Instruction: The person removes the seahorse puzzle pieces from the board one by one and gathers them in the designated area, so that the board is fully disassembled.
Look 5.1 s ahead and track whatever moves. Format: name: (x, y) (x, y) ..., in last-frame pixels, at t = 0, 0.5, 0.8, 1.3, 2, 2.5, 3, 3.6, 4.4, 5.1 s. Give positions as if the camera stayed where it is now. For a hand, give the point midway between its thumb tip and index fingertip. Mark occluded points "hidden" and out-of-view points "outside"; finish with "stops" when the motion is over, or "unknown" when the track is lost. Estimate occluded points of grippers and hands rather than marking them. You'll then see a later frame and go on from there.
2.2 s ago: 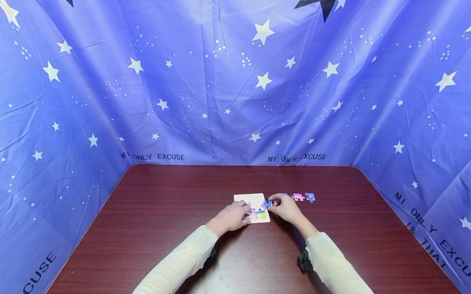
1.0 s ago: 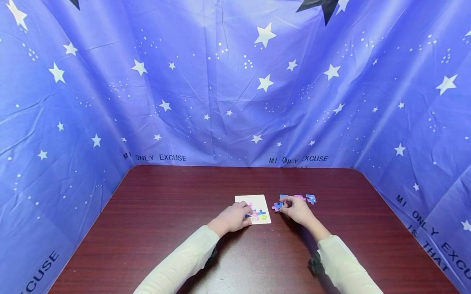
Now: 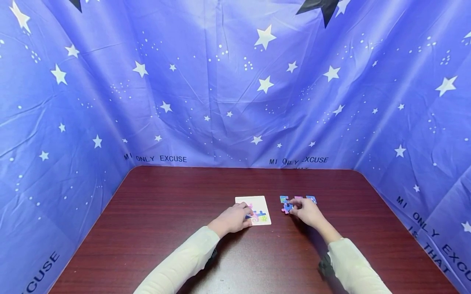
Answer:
blue puzzle piece with pink tabs: (288, 208) (292, 209) (294, 209) (298, 210) (303, 210) (306, 211) (309, 212) (313, 212) stops
right hand: (295, 209) (298, 209) (300, 209) (305, 209) (309, 210) (313, 212) (315, 212) (320, 212) stops

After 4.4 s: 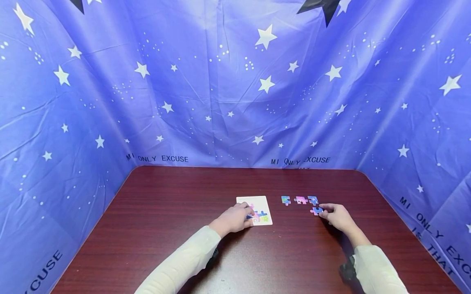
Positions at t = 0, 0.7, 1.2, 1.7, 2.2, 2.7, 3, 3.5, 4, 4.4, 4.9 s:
left hand: (257, 221) (257, 221) (256, 221) (257, 221) (257, 221) (254, 220) (248, 216) stops
right hand: (325, 213) (324, 213) (324, 213) (324, 213) (324, 213) (323, 212) (323, 213) (323, 211) (322, 210) (315, 208) (303, 208)

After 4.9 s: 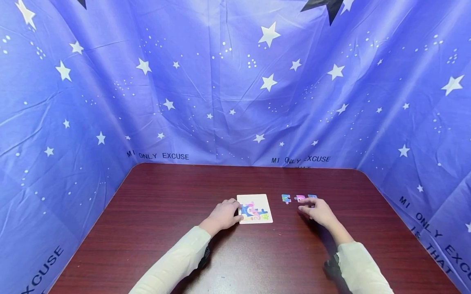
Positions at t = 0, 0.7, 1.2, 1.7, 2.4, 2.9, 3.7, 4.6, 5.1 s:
right hand: (304, 207) (290, 208) (282, 209) (275, 209) (266, 209) (263, 211) (260, 214) stops

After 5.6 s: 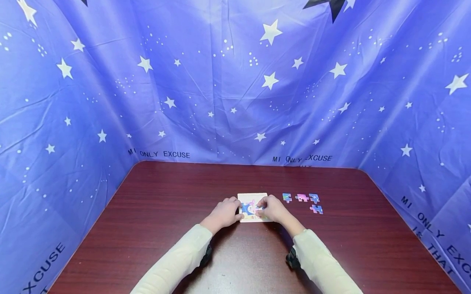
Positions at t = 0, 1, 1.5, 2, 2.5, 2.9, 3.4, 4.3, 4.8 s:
pink puzzle piece: (253, 207) (253, 206) (253, 206) (254, 206) (254, 205) (255, 205) (258, 205) (264, 205) (266, 205)
right hand: (261, 213) (262, 211) (262, 212) (262, 211) (263, 211) (264, 210) (266, 209) (272, 209) (274, 209)

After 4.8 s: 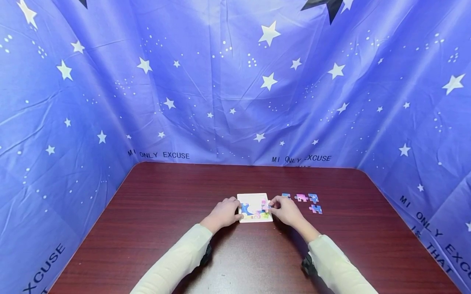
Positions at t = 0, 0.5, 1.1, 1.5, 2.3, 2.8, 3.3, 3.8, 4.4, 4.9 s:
pink puzzle piece: (265, 205) (269, 205) (275, 206) (280, 207) (286, 208) (291, 209) (294, 209) (297, 209) stops
right hand: (274, 209) (277, 210) (282, 210) (287, 211) (294, 213) (298, 213) (302, 214) (305, 215) (306, 215) (308, 213)

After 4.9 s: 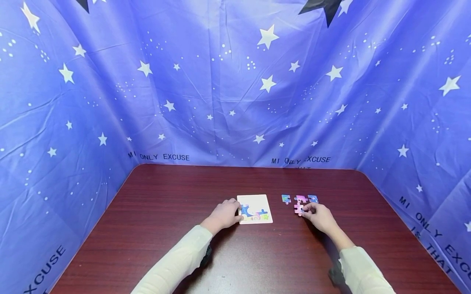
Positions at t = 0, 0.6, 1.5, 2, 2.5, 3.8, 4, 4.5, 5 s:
right hand: (307, 214) (310, 214) (312, 213) (312, 214) (311, 214) (308, 211) (305, 210) (291, 210) (277, 208)

